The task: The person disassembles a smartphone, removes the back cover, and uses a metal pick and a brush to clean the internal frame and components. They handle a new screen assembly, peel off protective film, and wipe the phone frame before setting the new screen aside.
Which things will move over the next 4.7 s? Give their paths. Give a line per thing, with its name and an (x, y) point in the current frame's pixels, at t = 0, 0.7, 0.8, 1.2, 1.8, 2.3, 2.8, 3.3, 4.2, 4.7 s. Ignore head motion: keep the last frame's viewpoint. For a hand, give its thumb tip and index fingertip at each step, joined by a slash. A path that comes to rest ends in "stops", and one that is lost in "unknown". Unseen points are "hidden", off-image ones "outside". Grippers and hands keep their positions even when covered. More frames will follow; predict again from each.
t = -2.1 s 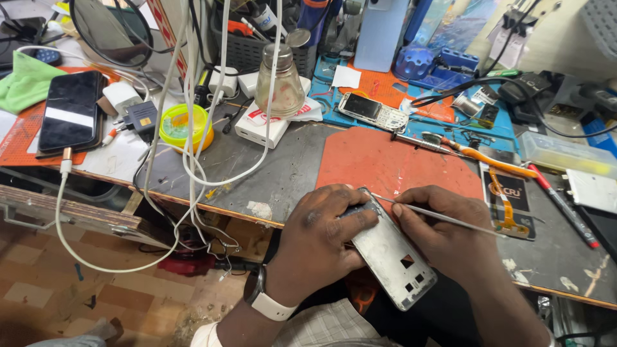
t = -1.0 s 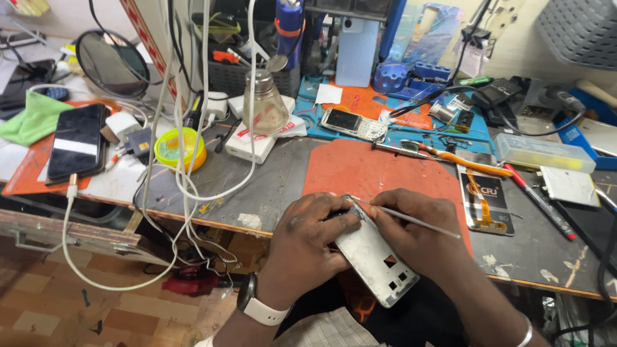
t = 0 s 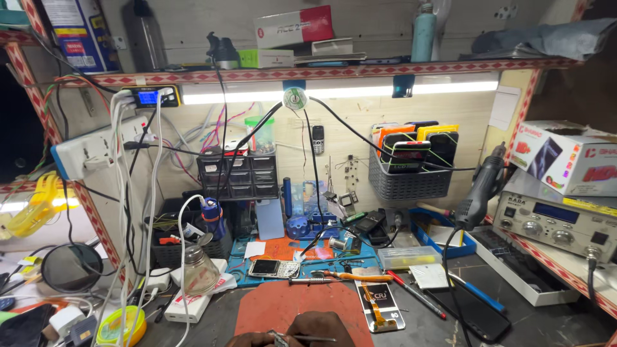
silver phone frame: (280, 341) (283, 346) outside outside outside outside (280, 342) stops
curved metal tweezers: (310, 338) (313, 334) (311, 332) (311, 332) (310, 319) (314, 314) (319, 304) (317, 307) stops
left hand: (273, 342)/(269, 331) (274, 344)/(278, 335) outside/(276, 337) outside/(282, 344) (256, 344)/(265, 324) (264, 341)/(263, 317) (263, 336)/(260, 315) stops
right hand: (284, 337)/(292, 340) (293, 321)/(299, 310) (286, 338)/(290, 337) (289, 333)/(297, 335) (292, 318)/(296, 319) (288, 315)/(290, 314) (289, 311)/(292, 306) (287, 311)/(289, 305) (285, 311)/(288, 309) (287, 311)/(292, 310)

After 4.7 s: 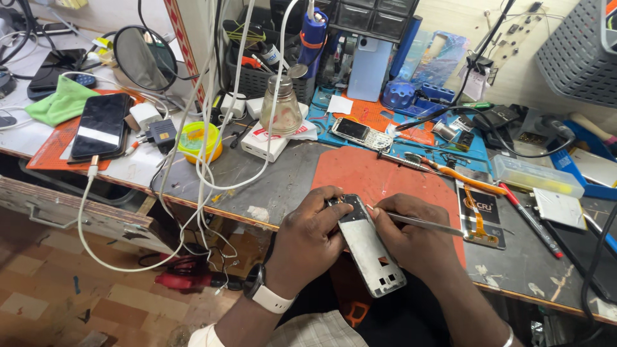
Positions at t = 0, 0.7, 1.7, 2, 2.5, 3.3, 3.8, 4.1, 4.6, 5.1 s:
curved metal tweezers: (419, 223) (422, 210) (411, 211) (412, 207) (412, 211) (407, 211) (412, 212) (410, 213) (409, 217) (419, 221)

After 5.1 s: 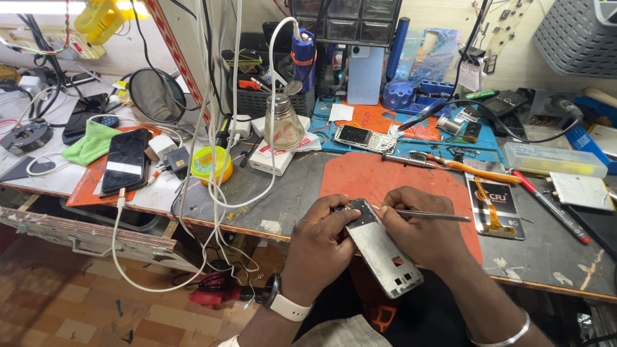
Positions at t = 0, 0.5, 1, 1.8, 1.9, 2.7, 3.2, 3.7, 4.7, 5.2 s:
curved metal tweezers: (424, 214) (442, 213) (449, 232) (410, 206) stops
orange and white toothbrush: (469, 170) (469, 170) (469, 170) (481, 162) (496, 158) (380, 222) (388, 223) (391, 225) (471, 303) (386, 228)
right hand: (389, 210)/(388, 210) (406, 208)/(406, 205) (402, 227)/(403, 226) (503, 174)/(503, 169) (511, 184)/(520, 179) (397, 252)/(393, 231) (401, 252)/(401, 237) (407, 257)/(404, 239) (503, 340)/(489, 318) (392, 251)/(384, 231)

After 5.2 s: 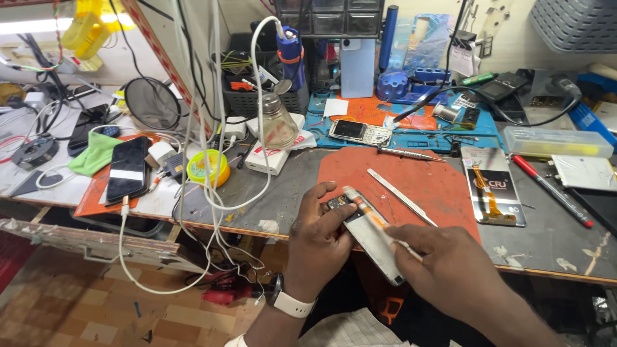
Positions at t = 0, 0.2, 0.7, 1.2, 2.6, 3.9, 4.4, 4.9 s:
silver phone frame: (368, 237) (372, 239) (371, 238) (370, 239) (338, 221) stops
orange and white toothbrush: (380, 222) (386, 216) (386, 217) (387, 217) (379, 224) (389, 221) (407, 236) (390, 226)
left hand: (352, 227)/(353, 207) (353, 227)/(355, 207) (360, 235)/(342, 203) (398, 293)/(379, 256) (308, 224)/(310, 209) (309, 224)/(312, 214) stops
right hand: (388, 245)/(380, 225) (398, 244)/(395, 228) (399, 241)/(397, 225) (394, 240)/(393, 223) (387, 255)/(385, 236) (405, 251)/(404, 233) (428, 268)/(425, 248) (398, 259)/(399, 237)

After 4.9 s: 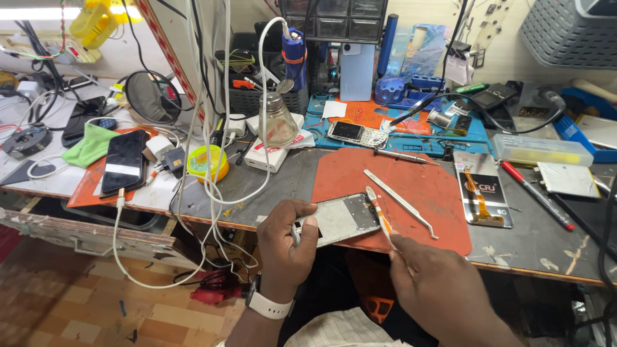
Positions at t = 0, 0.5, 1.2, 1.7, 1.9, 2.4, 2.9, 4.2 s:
silver phone frame: (335, 221) (341, 221) (342, 221) (340, 222) (338, 221) (343, 218) (351, 211) (358, 209)
orange and white toothbrush: (386, 226) (394, 225) (344, 231) (337, 235) (384, 222) (399, 182) (394, 173) (394, 173)
CRJ phone screen with flex cable: (482, 190) (482, 190) (482, 190) (482, 190) (482, 190) (482, 190) (477, 183) (447, 160)
left hand: (309, 221)/(310, 214) (312, 219)/(312, 211) (311, 218)/(312, 212) (314, 217)/(314, 211) (314, 219)/(315, 212) (327, 224)/(318, 211) (358, 238)/(333, 207) (388, 95)/(407, 112)
right hand: (392, 258)/(393, 237) (397, 253)/(398, 227) (360, 270)/(352, 245) (354, 274)/(346, 250) (389, 252)/(384, 233) (407, 216)/(405, 196) (461, 210)/(507, 189) (468, 155)/(462, 162)

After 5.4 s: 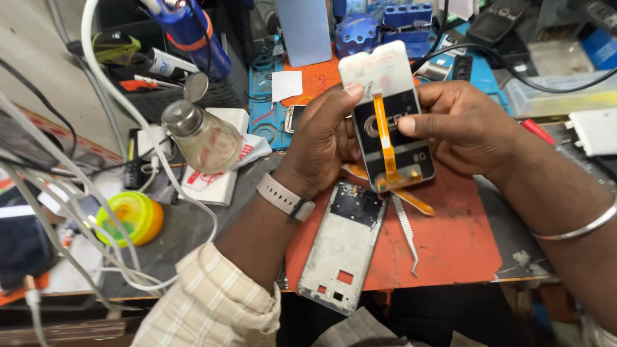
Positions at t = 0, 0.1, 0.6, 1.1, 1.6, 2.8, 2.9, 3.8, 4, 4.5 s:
CRJ phone screen with flex cable: (387, 118) (382, 112) (366, 93) (364, 68) (357, 57) (369, 151) (408, 188) (384, 201) stops
left hand: (352, 81)/(375, 94) (350, 99)/(374, 93) (347, 90)/(352, 77) (359, 104)/(365, 83) (360, 101)/(361, 74) (341, 80)/(350, 90) (371, 111)/(368, 106) (371, 131)/(383, 119) (374, 129)/(388, 116) (376, 132)/(392, 118)
right hand: (408, 124)/(383, 116) (406, 116)/(382, 105) (392, 171)/(365, 135) (390, 157)/(369, 117) (388, 125)/(369, 122) (408, 85)/(397, 92) (394, 102)/(382, 110) (386, 112)/(383, 85) (388, 111)/(382, 84) (392, 110)/(384, 87)

